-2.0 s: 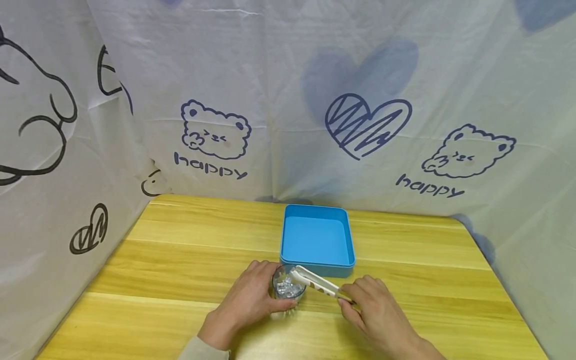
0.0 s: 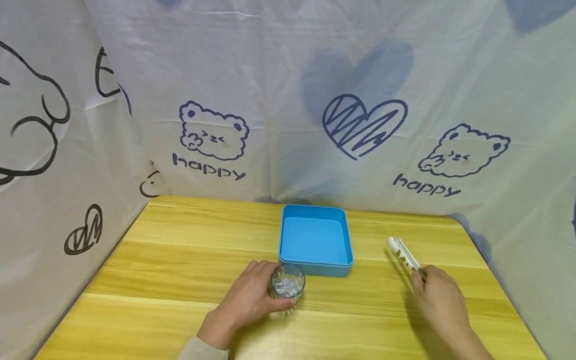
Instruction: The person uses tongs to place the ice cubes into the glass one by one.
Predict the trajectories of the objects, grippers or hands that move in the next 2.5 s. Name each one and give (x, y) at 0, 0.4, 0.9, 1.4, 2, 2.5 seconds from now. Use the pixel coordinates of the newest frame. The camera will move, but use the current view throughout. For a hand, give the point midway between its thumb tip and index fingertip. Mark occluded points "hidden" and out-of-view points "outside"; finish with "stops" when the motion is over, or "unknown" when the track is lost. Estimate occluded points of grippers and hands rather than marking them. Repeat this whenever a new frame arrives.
white tongs: (408, 259) (428, 265) (423, 270) (420, 269) stops
clear drinking glass: (288, 286) (288, 286) (288, 286) (288, 286) (287, 289) (271, 286)
left hand: (286, 279) (286, 279) (286, 279) (286, 279) (286, 281) (272, 278)
right hand: (409, 271) (432, 279) (421, 283) (411, 284) (411, 279) (410, 278)

